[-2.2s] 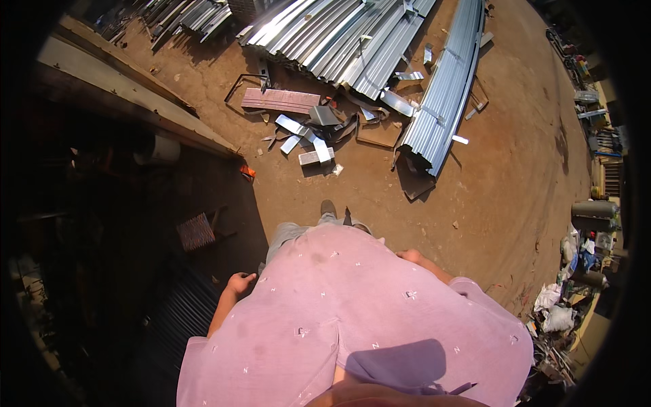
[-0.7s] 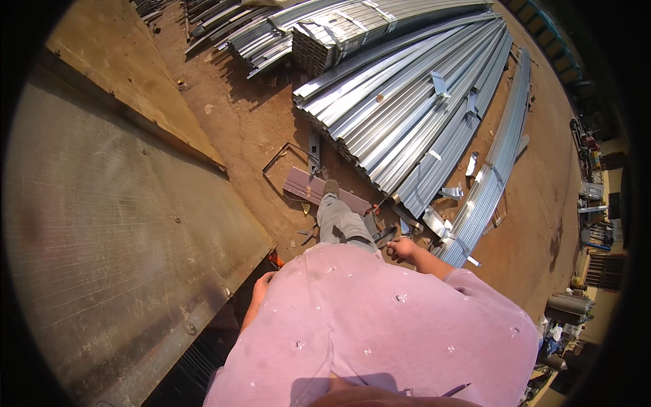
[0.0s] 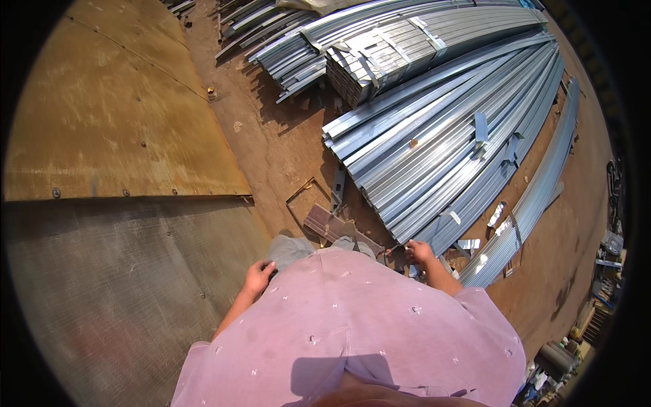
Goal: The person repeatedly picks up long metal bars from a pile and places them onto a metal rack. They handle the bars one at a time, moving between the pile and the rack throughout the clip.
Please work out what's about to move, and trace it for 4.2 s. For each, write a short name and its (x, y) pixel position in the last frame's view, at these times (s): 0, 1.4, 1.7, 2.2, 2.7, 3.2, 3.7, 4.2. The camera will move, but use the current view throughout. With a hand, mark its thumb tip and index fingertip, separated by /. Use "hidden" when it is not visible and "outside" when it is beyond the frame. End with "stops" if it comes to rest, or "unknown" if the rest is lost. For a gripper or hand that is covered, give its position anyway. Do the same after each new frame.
left hand: (274, 263)/(274, 265) (200, 108)/(197, 116) (199, 86)/(197, 93) (192, 55)/(189, 60) (205, 45)/(202, 52) (231, 44)/(227, 51) (253, 46)/(250, 53) (252, 47)/(247, 55)
right hand: (409, 240)/(406, 246) (305, 91)/(306, 100) (287, 43)/(286, 50) (257, 59)/(257, 68) (257, 34)/(255, 40) (219, 48)/(228, 53) (224, 54)/(236, 56) (223, 51)/(233, 54)

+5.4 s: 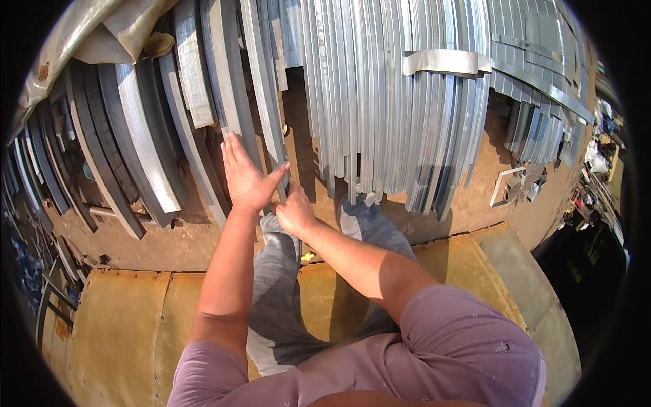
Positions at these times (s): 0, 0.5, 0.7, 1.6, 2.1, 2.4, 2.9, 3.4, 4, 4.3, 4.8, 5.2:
long grey square metal tube: hidden hidden (277, 34) outside hidden hidden hidden hidden hidden hidden hidden hidden
left hand: (280, 165)/(231, 132) (280, 153)/(246, 114) (281, 155)/(248, 115) (293, 156)/(255, 115) (237, 323)/(199, 308) (219, 331)/(160, 297) (230, 367)/(196, 343) outside/(222, 369) unknown
right hand: (275, 203)/(291, 184) (289, 136)/(303, 118) (272, 84)/(285, 82) (325, 62)/(332, 56) (582, 301)/(584, 285) unknown

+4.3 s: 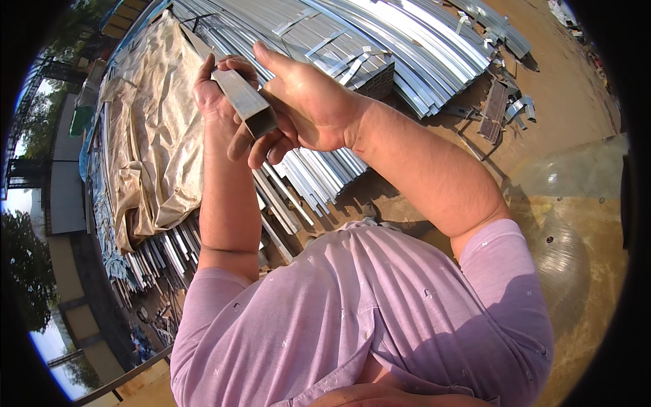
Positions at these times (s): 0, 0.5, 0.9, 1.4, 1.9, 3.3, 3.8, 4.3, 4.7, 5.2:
long grey square metal tube: (219, 73) (260, 100) (262, 108) (243, 119) (270, 123) (234, 147) (234, 147) hidden hidden hidden
left hand: (212, 56)/(219, 68) (288, 112)/(294, 120) (307, 213)/(296, 204) (274, 328)/(269, 333) (284, 337)/(278, 342) (235, 346)/(233, 349) (224, 350)/(228, 351) (195, 354)/(197, 356) (182, 360)/(181, 362) (195, 364)/(201, 368)
right hand: (264, 42)/(232, 124) (304, 138)/(305, 167) (335, 192)/(340, 191) (331, 202)/(338, 201) (342, 199)/(349, 199) (304, 234)/(314, 233) (225, 252)/(227, 252) (192, 265)/(197, 262) (169, 274)/(173, 271) (171, 288)/(174, 285)

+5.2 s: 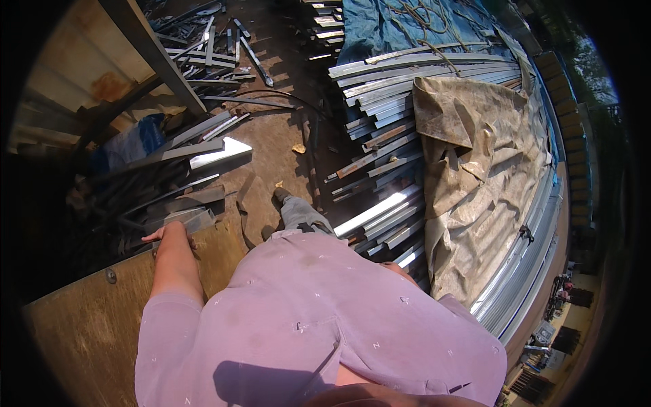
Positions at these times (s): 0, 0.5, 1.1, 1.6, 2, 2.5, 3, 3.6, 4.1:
left hand: (193, 249)/(178, 241) (206, 290)/(185, 284) (251, 343)/(221, 344) (275, 362)/(249, 363) (240, 362)/(222, 374) (250, 391)/outside (276, 406)/outside outside outside
right hand: (378, 263)/(379, 268) (344, 139)/(345, 143) (359, 149)/(365, 152) (275, 149)/(279, 151) (244, 196)/(250, 194) (201, 247)/(206, 243) (229, 191)/(237, 185) (217, 254)/(223, 250) (227, 300)/(232, 293)

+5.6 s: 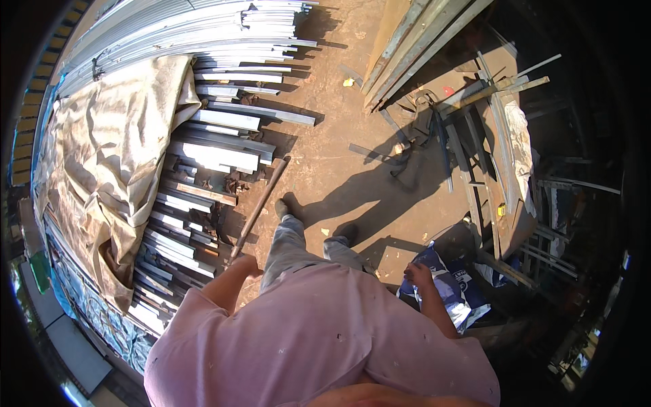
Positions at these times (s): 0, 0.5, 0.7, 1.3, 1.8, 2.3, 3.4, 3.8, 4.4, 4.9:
long grey square metal tube: (209, 44) (209, 44) (209, 44) (209, 44) (209, 44) (209, 44) (262, 84) (345, 104) (487, 169) (500, 139)
left hand: (263, 274)/(251, 268) (252, 245)/(245, 242) (251, 241)/(243, 240) (264, 151)/(256, 155) (270, 129)/(261, 131) (316, 141)/(304, 154) (250, 60)/(252, 40) (282, 53)/(276, 47) (440, 115)/(442, 110) (358, 70)/(354, 64)
right hand: (407, 264)/(405, 267) (340, 152)/(349, 150) (386, 74)/(415, 83) (441, 26)/(461, 55) (433, 24)/(442, 38) (304, 57)/(316, 52) (457, 105)/(460, 103) (516, 121)/(513, 114) (563, 168)/(556, 167) (546, 125)/(538, 114)

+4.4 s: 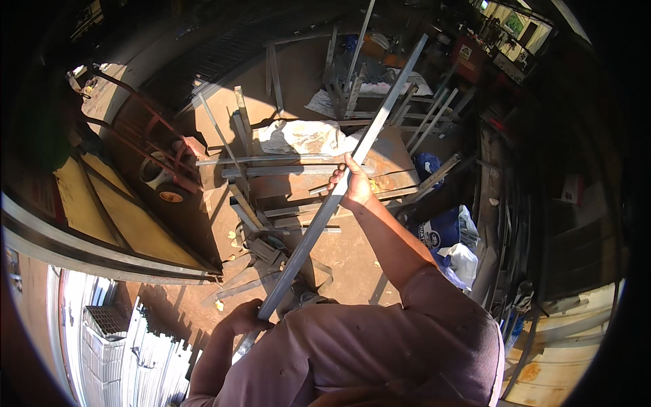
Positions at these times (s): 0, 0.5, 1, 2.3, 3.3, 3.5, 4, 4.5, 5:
long grey square metal tube: (325, 212) (298, 171) (286, 133) (288, 150) (266, 252) (251, 266) stops
left hand: (267, 328)/(261, 310) (220, 357)/(214, 354) (208, 346)/(199, 338) (241, 246)/(232, 242) (337, 344)/(330, 352) (330, 339)/(324, 345) (342, 374)/(341, 377) (347, 394)/(350, 396) (274, 395)/(277, 396)
right hand: (343, 152)/(339, 168) (286, 189)/(272, 192) (299, 90)/(298, 100) (279, 130)/(279, 137) (291, 158)/(293, 167) (293, 178)/(301, 184) (304, 256)/(313, 255) (227, 315)/(234, 313) (199, 339)/(207, 335)

